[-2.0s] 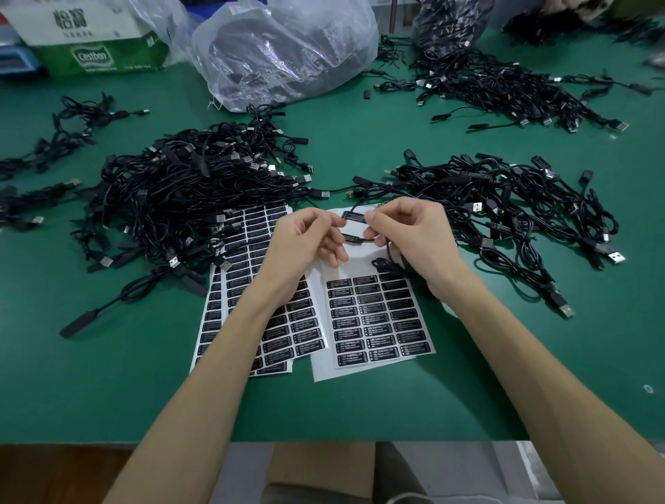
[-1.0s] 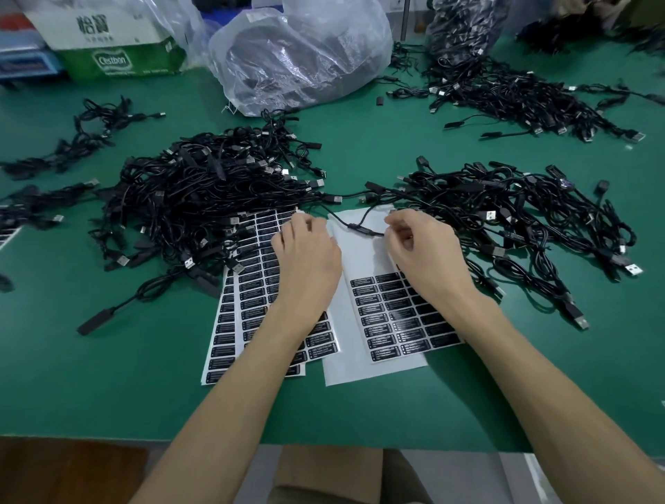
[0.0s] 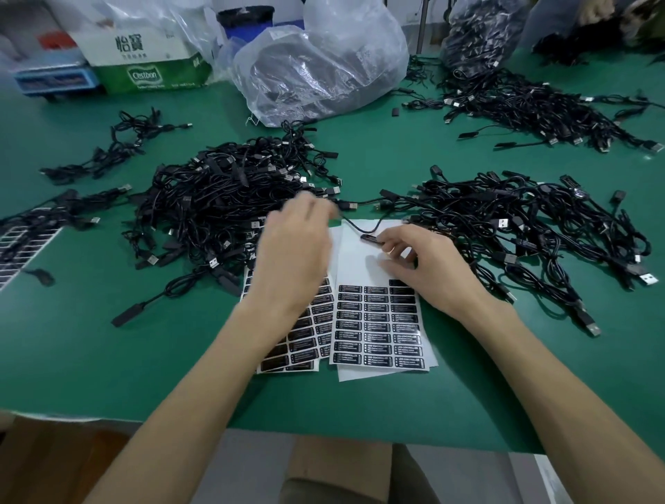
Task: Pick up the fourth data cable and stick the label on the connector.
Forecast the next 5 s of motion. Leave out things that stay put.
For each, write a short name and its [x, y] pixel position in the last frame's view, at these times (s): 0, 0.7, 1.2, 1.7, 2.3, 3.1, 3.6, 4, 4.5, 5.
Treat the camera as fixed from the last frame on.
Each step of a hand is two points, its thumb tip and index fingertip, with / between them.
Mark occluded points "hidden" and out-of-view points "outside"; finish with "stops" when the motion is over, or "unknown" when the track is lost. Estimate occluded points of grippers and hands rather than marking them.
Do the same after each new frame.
black bundled USB cable: hidden [269, 238] [381, 220] [408, 220] [411, 225] [409, 221] [403, 228] [341, 320] [344, 330] [345, 328]
small black label: [399, 283] [399, 283] [399, 283] [399, 283] [399, 283] [399, 283] [399, 283] [399, 283] [390, 276] [391, 271]
left hand: [316, 231]/[328, 216] [271, 236]/[272, 234] [404, 211]/[398, 204] [339, 221]/[353, 221] [347, 250]/[353, 234] [350, 241]/[352, 247] [321, 220]/[326, 220] [340, 238]/[347, 244] [357, 251]/[360, 256] [358, 249]/[361, 253]
right hand: [385, 261]/[378, 241] [390, 260]/[376, 245] [359, 265]/[369, 242] [404, 215]/[396, 217] [416, 223]/[407, 214] [415, 208]/[399, 207] [385, 238]/[381, 229] [376, 271]/[383, 259] [373, 288]/[370, 260] [370, 284]/[372, 266]

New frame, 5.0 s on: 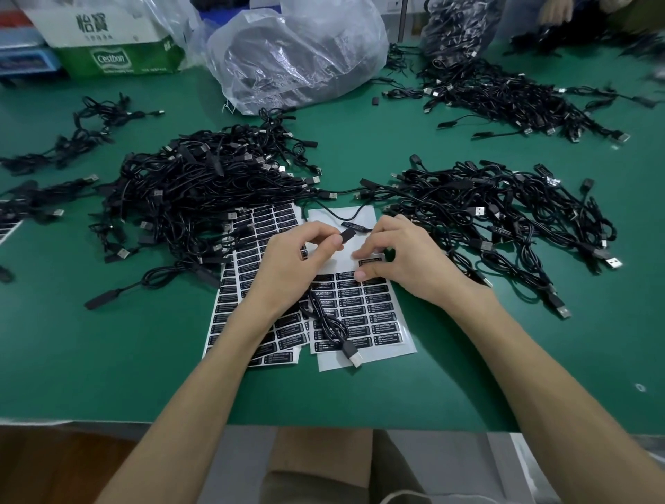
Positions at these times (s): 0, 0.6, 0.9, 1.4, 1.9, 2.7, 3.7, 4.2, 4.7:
small black label: [371, 261] [370, 259] [370, 258] [373, 249] [361, 229] [363, 228] [347, 247] stops
left hand: [338, 239]/[341, 243] [337, 240]/[340, 248] [336, 239]/[340, 246] [335, 239]/[339, 246] [334, 239]/[336, 241] [337, 248]/[340, 240] [341, 258]/[340, 245] [344, 261]/[344, 244] [345, 264]/[347, 247]
right hand: [350, 273]/[353, 256] [351, 273]/[356, 260] [350, 272]/[356, 260] [352, 262]/[361, 257] [363, 228]/[364, 224] [366, 228]/[369, 221] [356, 243]/[364, 230] [358, 247]/[361, 236] [358, 249]/[361, 240]

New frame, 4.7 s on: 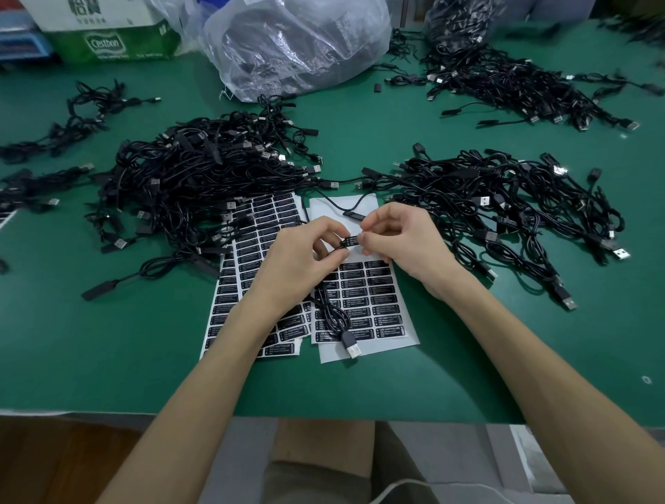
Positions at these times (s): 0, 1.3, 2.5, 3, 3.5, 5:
left hand: [346, 254]/[348, 237] [350, 251]/[350, 239] [350, 252]/[350, 239] [348, 251]/[349, 241] [350, 249]/[348, 242] [331, 235]/[334, 233]

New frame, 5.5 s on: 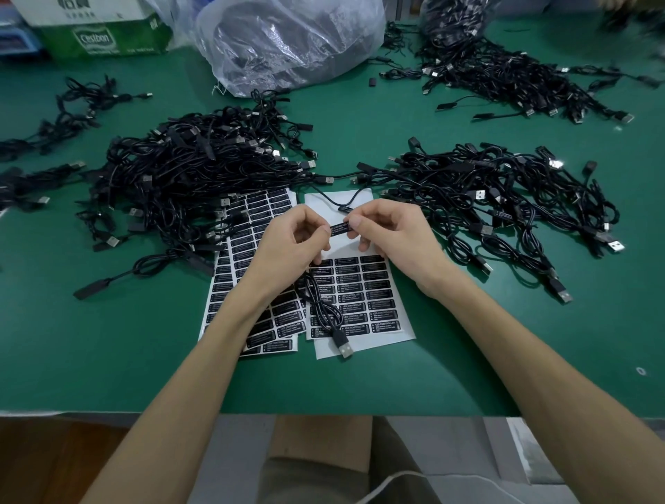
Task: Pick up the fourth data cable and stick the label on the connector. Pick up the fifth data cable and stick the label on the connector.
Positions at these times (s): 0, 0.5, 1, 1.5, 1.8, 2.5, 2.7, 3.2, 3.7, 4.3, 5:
black bundled USB cable: [323, 309] [324, 310] [325, 309] [326, 311] [358, 281] [343, 244] [359, 228] [377, 231] [396, 219] hidden hidden
small black label: [339, 229] [342, 228] [346, 223] [345, 234] [333, 216] [306, 172] [302, 180] [333, 190] hidden hidden hidden
left hand: [326, 230]/[325, 234] [328, 225]/[327, 235] [332, 223]/[336, 240] [340, 232]/[341, 245] [345, 239]/[344, 246] [328, 219]/[330, 228] [330, 219]/[332, 219] [345, 257]/[347, 233] [348, 252]/[353, 239] [279, 212]/[276, 202] [222, 220]/[224, 218]
right hand: [356, 218]/[351, 223] [355, 219]/[354, 227] [358, 212]/[354, 220] [349, 230]/[349, 233] [375, 202]/[373, 205] [332, 258]/[331, 233] [356, 237]/[353, 216] [355, 228]/[346, 218] [384, 216]/[378, 205] [382, 211]/[377, 205] [375, 215]/[371, 209]

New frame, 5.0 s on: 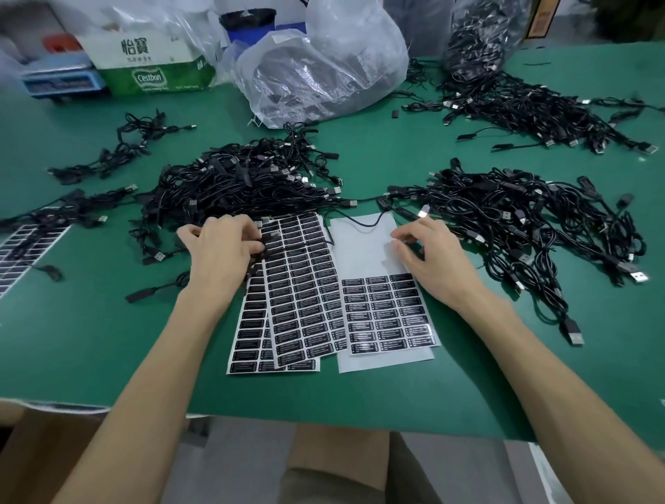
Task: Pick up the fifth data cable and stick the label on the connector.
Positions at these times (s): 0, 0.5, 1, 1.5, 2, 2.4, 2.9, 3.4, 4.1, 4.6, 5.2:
black bundled USB cable: [253, 249] [267, 211] [404, 233] [420, 217] [393, 236] [287, 281] [308, 285] [309, 289] stops
partly used sheet of black labels: [382, 293] [382, 293] [382, 293] [382, 293] [382, 293] [382, 293] [382, 295] [381, 298] [374, 298] [377, 297] [369, 299]
left hand: [255, 240]/[257, 238] [291, 175]/[286, 169] [395, 201]/[395, 200] [344, 228]/[349, 230] [327, 200]/[334, 211] [326, 206]/[331, 226] [339, 242]/[343, 259] [339, 245]/[346, 259] [337, 245]/[345, 257] [338, 246]/[345, 258] [335, 255]/[345, 258]
right hand: [396, 239]/[393, 233] [396, 237]/[391, 233] [385, 232]/[385, 244] [411, 215]/[401, 222] [378, 252]/[370, 235] [371, 258]/[365, 243] [348, 287]/[349, 267] [341, 301]/[342, 272] [335, 292]/[346, 271] [342, 283]/[347, 273] [351, 271]/[352, 273]

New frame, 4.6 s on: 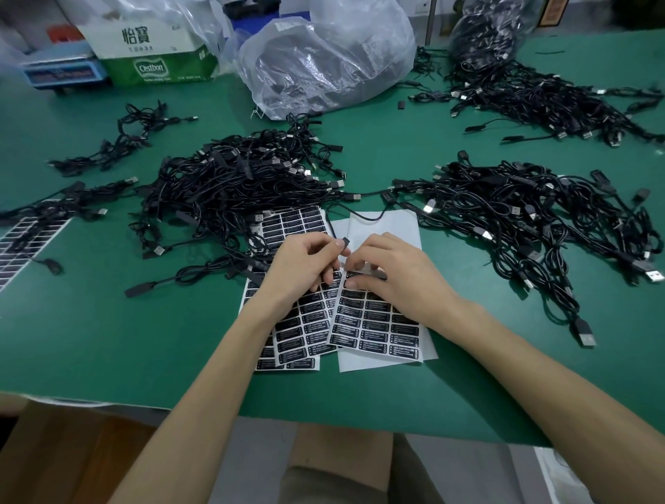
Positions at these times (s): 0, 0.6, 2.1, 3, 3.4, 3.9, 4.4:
black bundled USB cable: [311, 286] [309, 289] [323, 299] [322, 301] [323, 302] stops
small black label: [359, 273] [355, 273] [387, 223] [382, 235] stops
left hand: [340, 241]/[348, 253] [337, 250]/[347, 254] [371, 249]/[373, 238] [373, 232]/[373, 245] [371, 237]/[371, 246] [371, 238]/[368, 243] [375, 257]/[375, 239]
right hand: [344, 280]/[350, 270] [353, 267]/[355, 269] [396, 224]/[396, 224] [377, 241]/[375, 239] [384, 235]/[387, 227] [386, 236]/[391, 220] [394, 234]/[397, 217]

